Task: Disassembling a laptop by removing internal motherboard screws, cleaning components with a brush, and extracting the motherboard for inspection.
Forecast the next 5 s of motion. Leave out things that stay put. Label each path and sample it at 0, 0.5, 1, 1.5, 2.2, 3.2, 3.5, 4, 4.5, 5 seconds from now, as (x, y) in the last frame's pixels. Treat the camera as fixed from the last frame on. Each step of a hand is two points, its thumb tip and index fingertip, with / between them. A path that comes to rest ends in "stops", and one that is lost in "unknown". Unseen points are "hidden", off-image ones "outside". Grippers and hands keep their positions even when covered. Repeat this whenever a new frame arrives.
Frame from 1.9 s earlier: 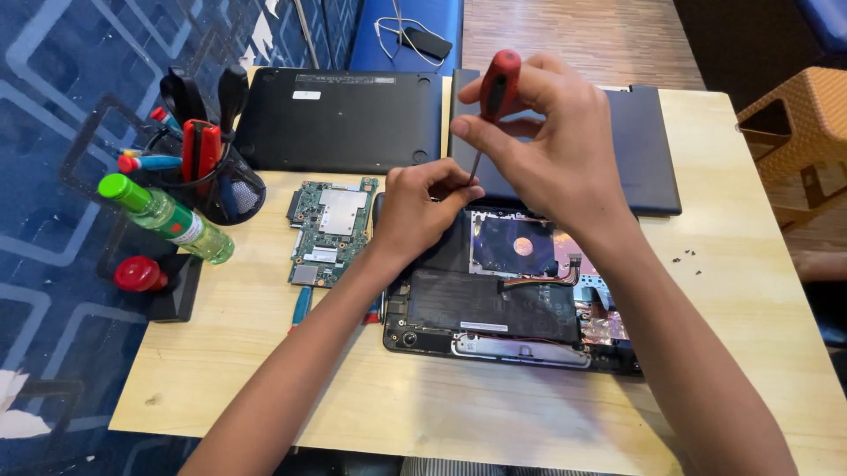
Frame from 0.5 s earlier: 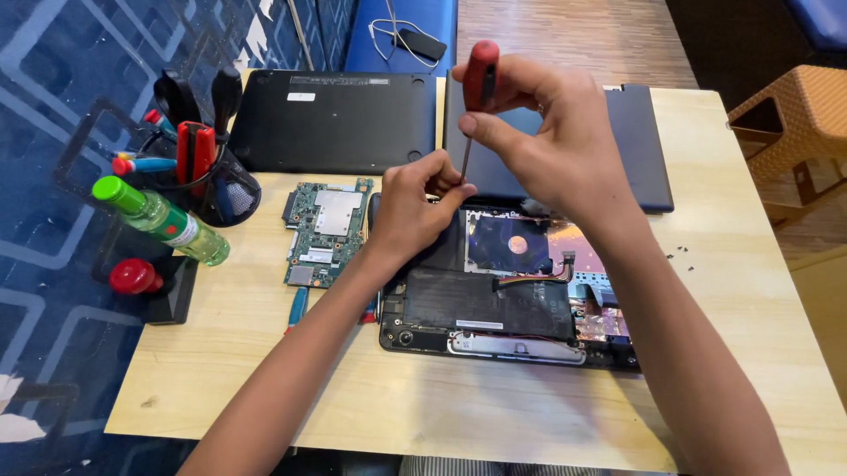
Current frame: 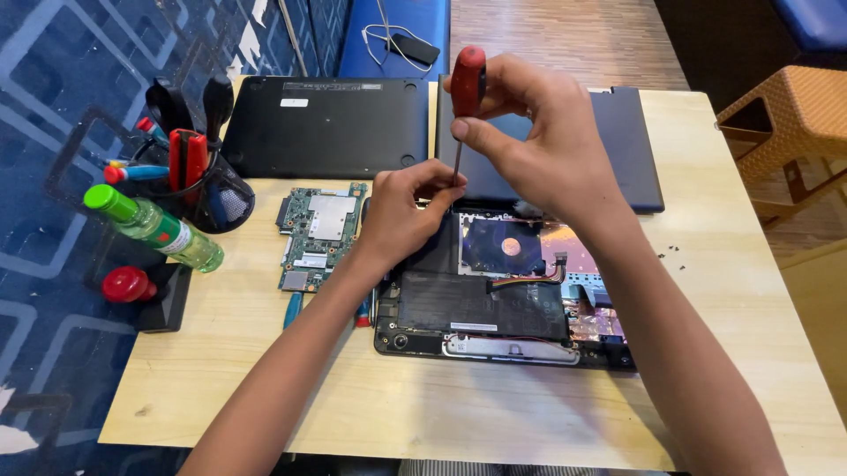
right hand: (456, 126)/(456, 104) (453, 124)/(460, 67) (449, 124)/(464, 75) (451, 118)/(464, 73) (451, 119)/(464, 76) (455, 124)/(453, 84) (450, 130)/(442, 88) (455, 126)/(452, 64) (459, 122)/(453, 84) (444, 120)/(461, 92)

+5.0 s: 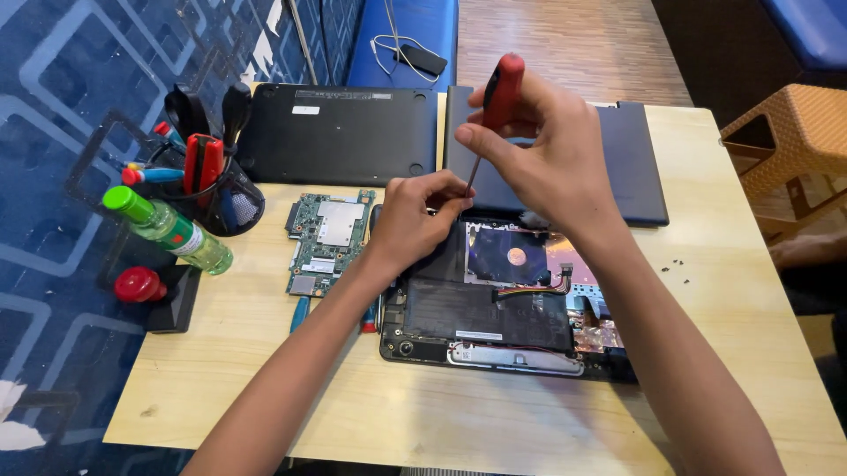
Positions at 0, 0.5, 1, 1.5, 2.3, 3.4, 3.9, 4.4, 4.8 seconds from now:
long red-handled screwdriver: (490, 127) (490, 130) (484, 132) (482, 146) (493, 125) (743, 237) (717, 259) stops
black-handled brush with fluffy bristles: (533, 218) (533, 218) (533, 218) (533, 218) (533, 218) (568, 177) (582, 167) (646, 207) (628, 195)
left hand: (469, 199)/(470, 201) (474, 201)/(449, 208) (468, 197)/(475, 193) (474, 205)/(473, 195) (473, 197)/(476, 183) (561, 233)/(566, 175) (549, 199)/(558, 197) (588, 247)/(599, 238) (499, 203)/(511, 185)
right hand: (457, 132)/(473, 105) (474, 143)/(471, 105) (480, 140)/(479, 96) (479, 153)/(465, 104) (479, 126)/(484, 70) (708, 217)/(719, 224) (703, 209)/(726, 212) (685, 185)/(644, 160) (612, 195)/(620, 186)

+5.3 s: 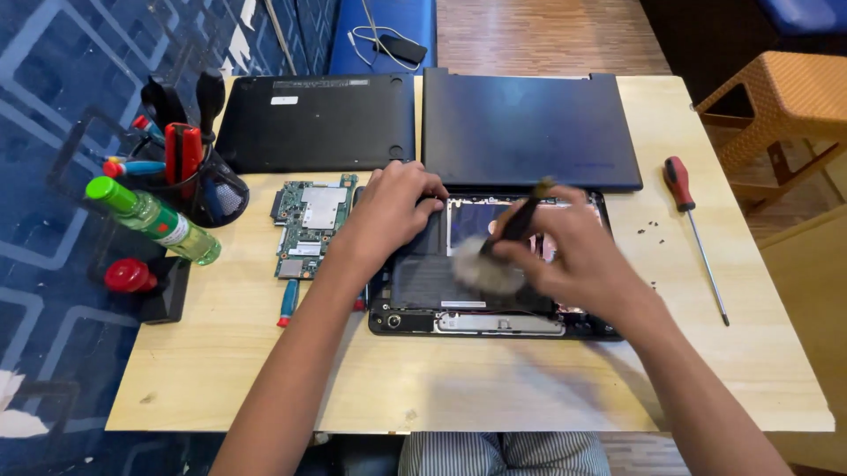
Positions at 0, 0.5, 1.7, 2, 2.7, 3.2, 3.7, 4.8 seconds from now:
long red-handled screwdriver: (690, 217) (690, 217) (690, 217) (688, 220) (706, 206) (776, 201) (702, 194) (676, 151)
black-handled brush with fluffy bristles: (507, 235) (657, 143) (595, 146) stops
multicolored battery cable: (518, 258) (518, 258) (519, 259) (521, 252) (494, 216) (530, 253) (526, 249) (518, 252)
left hand: (441, 204)/(443, 203) (438, 201)/(442, 204) (514, 278)/(508, 262) (511, 267)/(502, 267) (506, 228)/(499, 227) (528, 308)/(532, 252) (513, 321)/(529, 247) (441, 181)/(445, 177)
right hand: (491, 249)/(496, 242) (649, 148)/(639, 138) (712, 195)/(741, 192) (688, 197)/(706, 202) (706, 206)/(706, 192) (778, 145)/(752, 159) (745, 147)/(682, 169) (689, 115)/(675, 122)

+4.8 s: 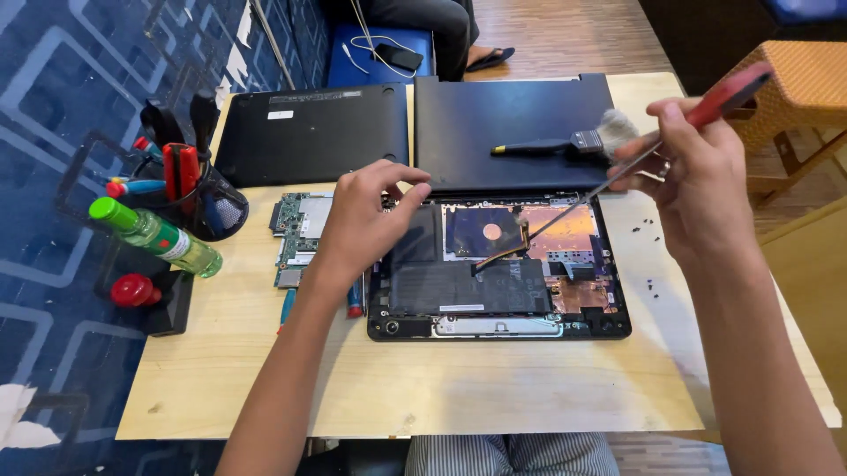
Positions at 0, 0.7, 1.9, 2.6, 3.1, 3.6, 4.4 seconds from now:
long red-handled screwdriver: (655, 143) (425, 106) (434, 98) (434, 103) (425, 109) (414, 104) (426, 97)
left hand: (427, 186)/(432, 182) (412, 190)/(418, 186) (435, 182)/(439, 174) (438, 170)/(446, 146) (437, 167)/(417, 176) (434, 166)/(440, 166) (445, 167)/(421, 177)
right hand: (668, 107)/(656, 114) (401, 89)/(405, 53) (421, 94)/(429, 38) (428, 102)/(422, 65) (407, 108)/(411, 84) (412, 110)/(387, 70) (399, 92)/(414, 69)

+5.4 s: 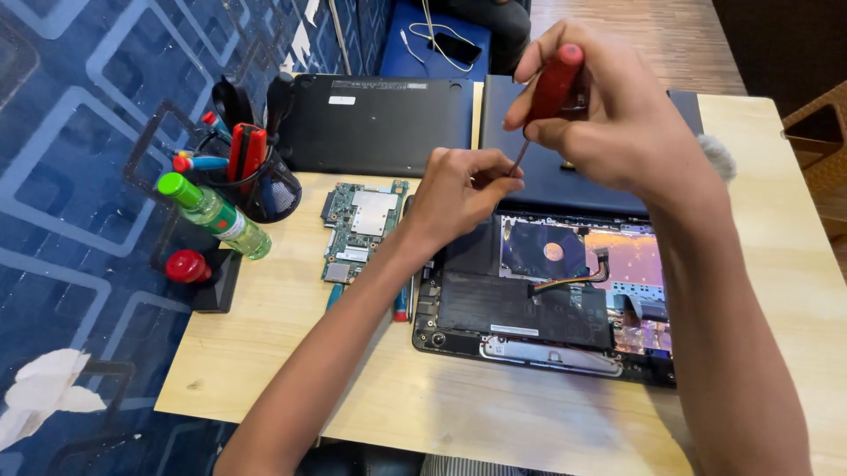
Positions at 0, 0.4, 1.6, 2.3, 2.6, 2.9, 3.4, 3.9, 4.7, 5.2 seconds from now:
long red-handled screwdriver: (535, 127) (515, 107) (523, 221) (545, 233) (545, 233) (553, 218) (402, 231) (405, 259) (412, 295) (412, 295)
black-handled screwdriver: hidden hidden (415, 212) (504, 133) (526, 132) (660, 121) (578, 150) (549, 154) (540, 160) (535, 157)
left hand: (521, 180)/(519, 180) (517, 179)/(476, 184) (423, 216)/(397, 217) (501, 146)/(481, 152) (486, 191)/(492, 161) (511, 192)/(515, 191) (394, 280)/(385, 273) (415, 289)/(402, 296) (462, 193)/(469, 194) (515, 350)/(507, 363)
right hand: (528, 129)/(524, 81) (496, 112)/(499, 79) (503, 214)/(504, 183) (480, 144)/(479, 119) (546, 86)/(544, 80) (721, 2)/(678, 62) (555, 80)/(583, 130) (540, 87)/(559, 138) (533, 92)/(533, 141) (504, 106)/(513, 146)

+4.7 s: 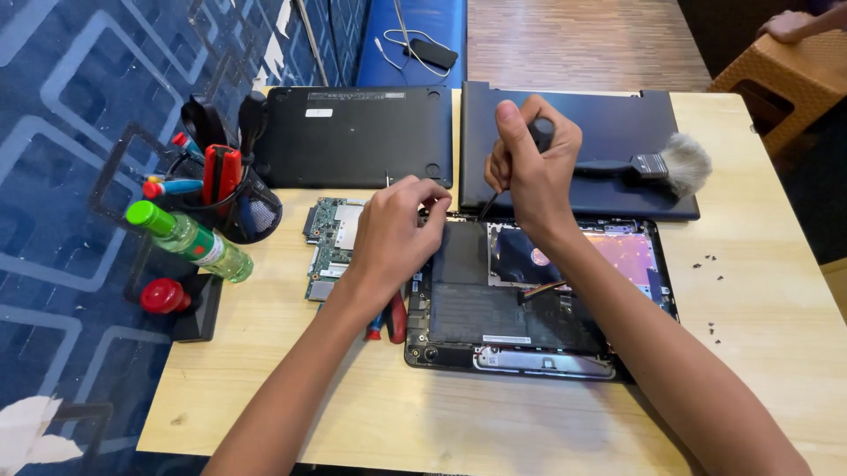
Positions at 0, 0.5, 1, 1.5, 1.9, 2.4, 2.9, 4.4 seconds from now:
black-handled screwdriver: (516, 167) (511, 162) (516, 162) (499, 153) (498, 154) (492, 158) (504, 156) (579, 222)
left hand: (441, 202)/(449, 202) (493, 382)/(487, 396) unknown
right hand: (504, 100)/(508, 148) (476, 114)/(489, 154) (478, 114)/(491, 154) (472, 128)/(509, 133) (479, 166)/(485, 131) (484, 157)/(481, 117) (486, 143)/(475, 84) (571, 184)/(589, 185)

